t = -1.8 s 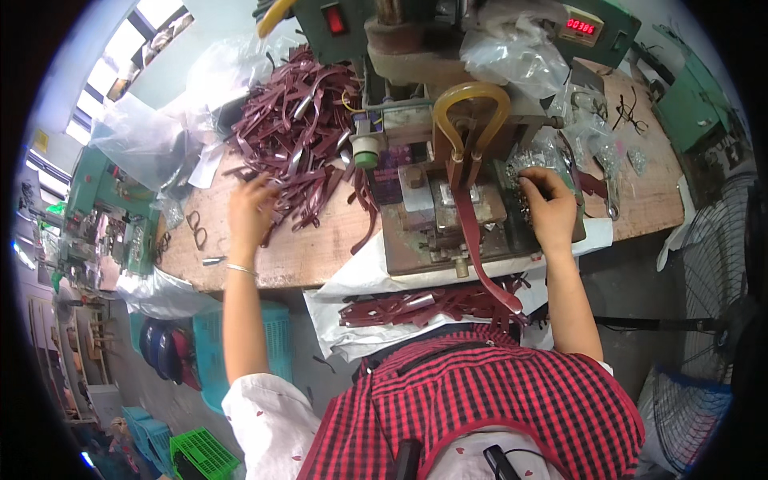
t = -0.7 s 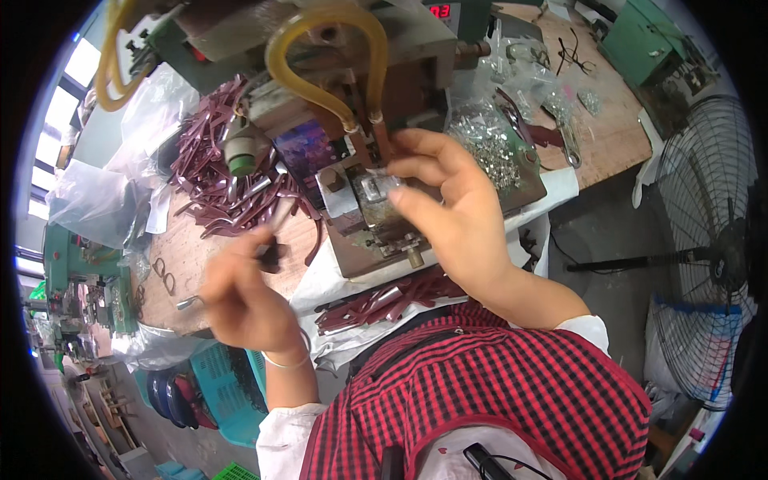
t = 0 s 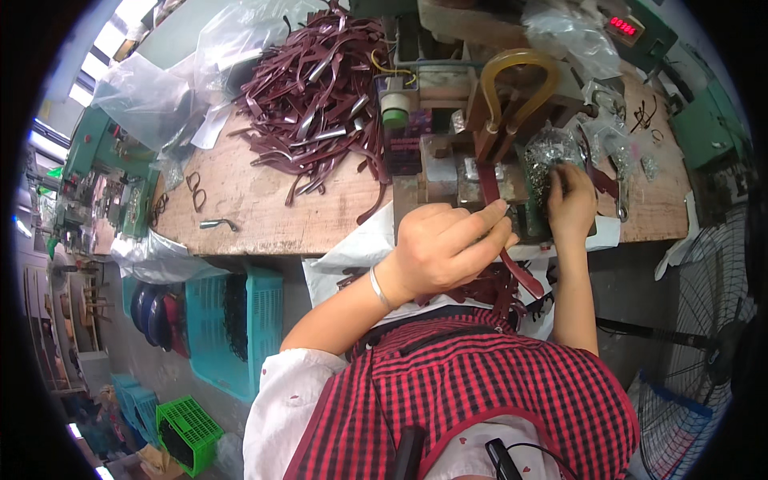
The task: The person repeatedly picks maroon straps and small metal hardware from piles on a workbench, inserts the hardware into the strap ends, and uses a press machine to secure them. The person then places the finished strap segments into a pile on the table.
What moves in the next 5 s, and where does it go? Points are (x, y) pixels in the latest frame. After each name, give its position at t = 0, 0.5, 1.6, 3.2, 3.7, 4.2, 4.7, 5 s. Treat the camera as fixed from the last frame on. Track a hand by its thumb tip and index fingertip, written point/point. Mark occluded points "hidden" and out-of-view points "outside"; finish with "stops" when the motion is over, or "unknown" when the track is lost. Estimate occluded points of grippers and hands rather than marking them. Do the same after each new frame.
maroon strap: hidden hidden (320, 163) (339, 110) (494, 232) stops
left hand: (494, 242)/(500, 229) (350, 149)/(355, 142) (315, 160)/(323, 154) (364, 96)/(362, 92) (500, 230)/(494, 226) (338, 204)/(335, 187) (293, 152)/(289, 146) (299, 180)/(294, 174)
right hand: (559, 176)/(560, 170) (576, 173)/(575, 165) (495, 162)/(511, 136) (490, 168)/(505, 128) (584, 214)/(595, 193) (560, 189)/(565, 186) (547, 166)/(549, 158) (563, 196)/(565, 189)

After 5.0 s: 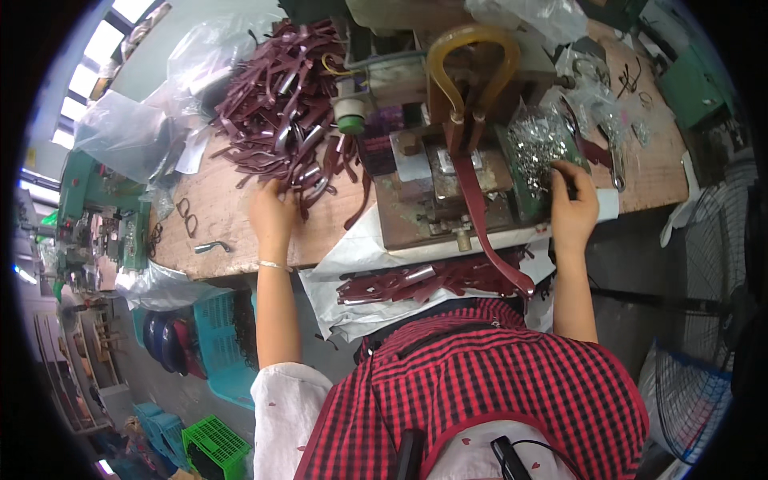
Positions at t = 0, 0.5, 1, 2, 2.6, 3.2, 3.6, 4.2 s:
maroon strap: hidden (327, 170) (297, 171) (484, 226) (484, 226) (484, 226) (484, 226) hidden
maroon strap: hidden hidden hidden hidden hidden (310, 159) (289, 175) (478, 224)
left hand: (286, 189)/(280, 183) (317, 170)/(319, 165) (314, 166)/(313, 165) (394, 232)/(405, 215) (271, 137)/(263, 118) (315, 159)/(318, 160) (283, 169)/(286, 155) (478, 216)/(486, 214)
right hand: (556, 174)/(557, 166) (482, 147)/(492, 120) (488, 163)/(499, 116) (567, 148)/(567, 141) (571, 143)/(569, 136) (497, 132)/(505, 105) (461, 145)/(472, 106) (543, 165)/(549, 157)

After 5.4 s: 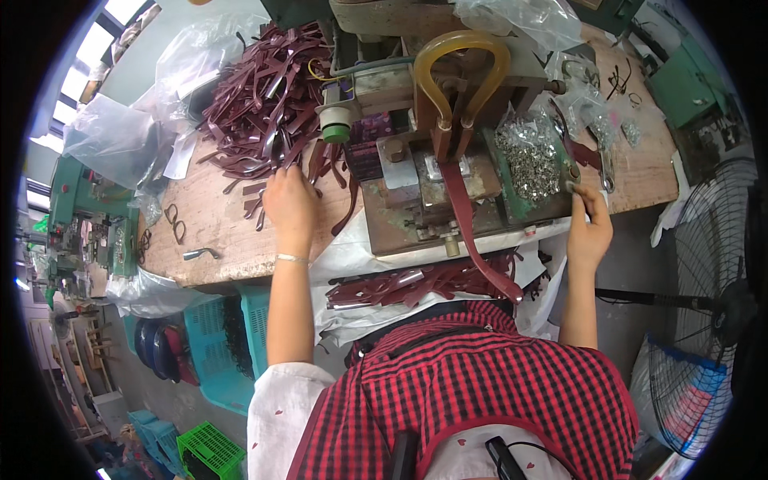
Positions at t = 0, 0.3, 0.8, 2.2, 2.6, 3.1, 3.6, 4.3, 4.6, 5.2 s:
maroon strap: hidden hidden (250, 169) (471, 231) (471, 231) (471, 231) (471, 231) hidden hidden hidden
maroon strap: hidden hidden hidden hidden hidden (283, 172) (327, 183) (461, 222) (466, 232) (466, 232)
left hand: (304, 179)/(300, 180) (304, 182)/(297, 183) (255, 174)/(255, 174) (198, 228)/(195, 220) (271, 202)/(267, 197) (280, 184)/(277, 172) (305, 216)/(309, 203) (454, 230)/(468, 223) (218, 245)/(211, 234) (274, 181)/(270, 178)
right hand: (574, 193)/(573, 183) (524, 171)/(519, 154) (448, 153)/(453, 117) (557, 152)/(554, 148) (544, 169)/(546, 158) (494, 150)/(491, 138) (448, 163)/(454, 123) (511, 150)/(513, 137) (558, 162)/(556, 154) (574, 194)/(576, 184)

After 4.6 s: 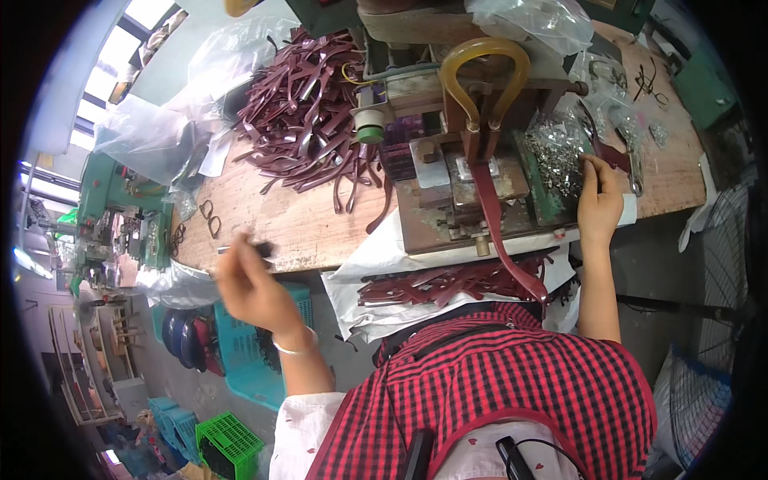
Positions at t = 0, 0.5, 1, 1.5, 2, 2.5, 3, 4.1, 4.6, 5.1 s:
maroon strap: hidden hidden (322, 172) (447, 240) (491, 229) (490, 236) (490, 236) (490, 236) hidden hidden
maroon strap: hidden hidden hidden hidden hidden hidden hidden (328, 211) (474, 228) (491, 234)
left hand: (253, 242)/(246, 231) (308, 182)/(304, 179) (332, 172)/(333, 170) (455, 241)/(447, 227) (502, 228)/(499, 223) (399, 168)/(353, 126) (312, 192)/(311, 189) (335, 205)/(334, 200) (485, 229)/(492, 226) (325, 187)/(315, 181)
right hand: (585, 163)/(583, 154) (601, 195)/(603, 185) (491, 147)/(501, 120) (496, 184)/(504, 123) (558, 163)/(561, 156) (562, 153)/(564, 147) (547, 149)/(545, 141) (488, 179)/(497, 125) (553, 165)/(557, 156) (583, 163)/(578, 153)

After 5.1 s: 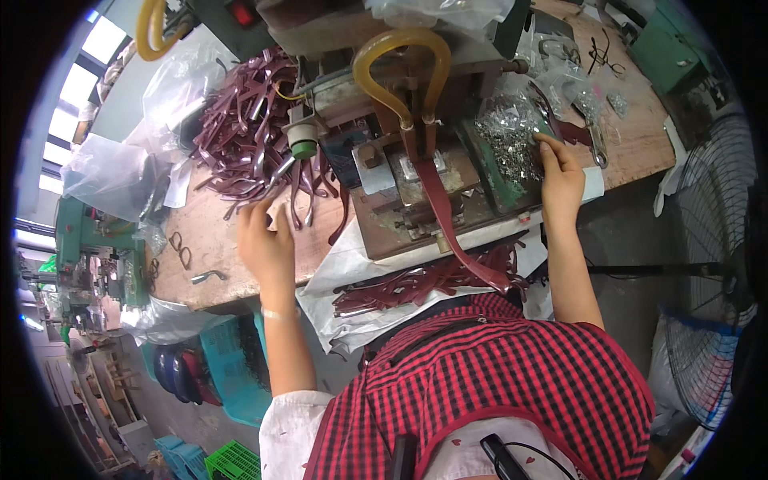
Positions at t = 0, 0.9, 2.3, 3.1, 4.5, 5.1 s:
maroon strap: hidden (276, 198) (470, 216) (472, 220) hidden hidden
maroon strap: hidden hidden hidden (214, 166) (441, 228) (444, 230)
left hand: (282, 207)/(272, 202) (263, 195)/(257, 190) (457, 227)/(453, 220) (219, 167)/(211, 162) (440, 219)/(439, 210) (428, 238)/(430, 228)
right hand: (538, 144)/(532, 135) (527, 161)/(523, 149) (496, 141)/(496, 130) (514, 128)/(511, 119) (500, 156)/(503, 139) (524, 133)/(524, 131)

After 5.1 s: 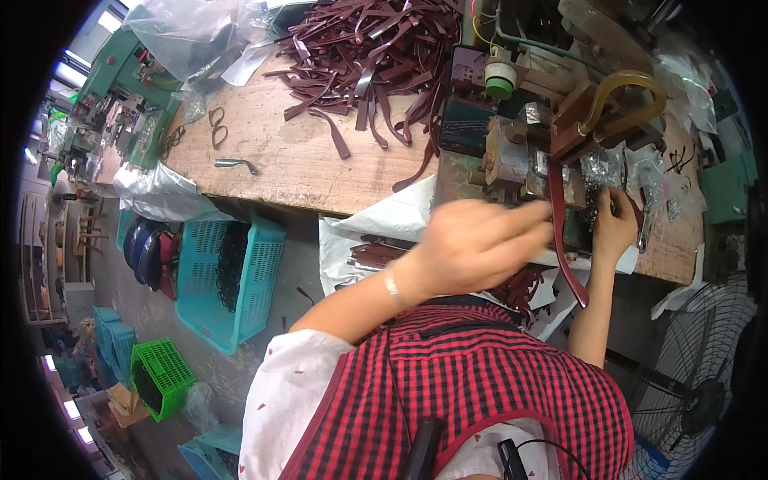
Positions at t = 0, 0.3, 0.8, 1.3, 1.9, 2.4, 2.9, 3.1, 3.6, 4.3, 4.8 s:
maroon strap: (328, 122) (325, 119) (294, 75) hidden hidden hidden hidden hidden hidden hidden hidden
maroon strap: hidden hidden hidden (347, 91) (512, 166) (561, 227) (556, 230) (556, 230) (556, 230) (556, 230) hidden
maroon strap: hidden hidden hidden hidden hidden hidden hidden hidden (374, 127) (383, 123) (528, 227)
left hand: (525, 232)/(538, 224) (332, 122)/(311, 122) (289, 65)/(293, 68) (354, 92)/(349, 89) (485, 169)/(478, 154) (546, 242)/(552, 234) (450, 221)/(455, 217) (329, 93)/(327, 90) (356, 127)/(351, 120) (381, 118)/(393, 133) (535, 243)/(548, 228)
right hand: (607, 192)/(606, 191) (610, 190)/(607, 190) (603, 191)/(605, 185) (575, 165)/(581, 153) (559, 158)/(573, 130) (585, 202)/(594, 198) (616, 212)/(616, 205) (610, 192)/(613, 186) (610, 231)/(612, 226) (553, 161)/(571, 138) (574, 184)/(588, 143)

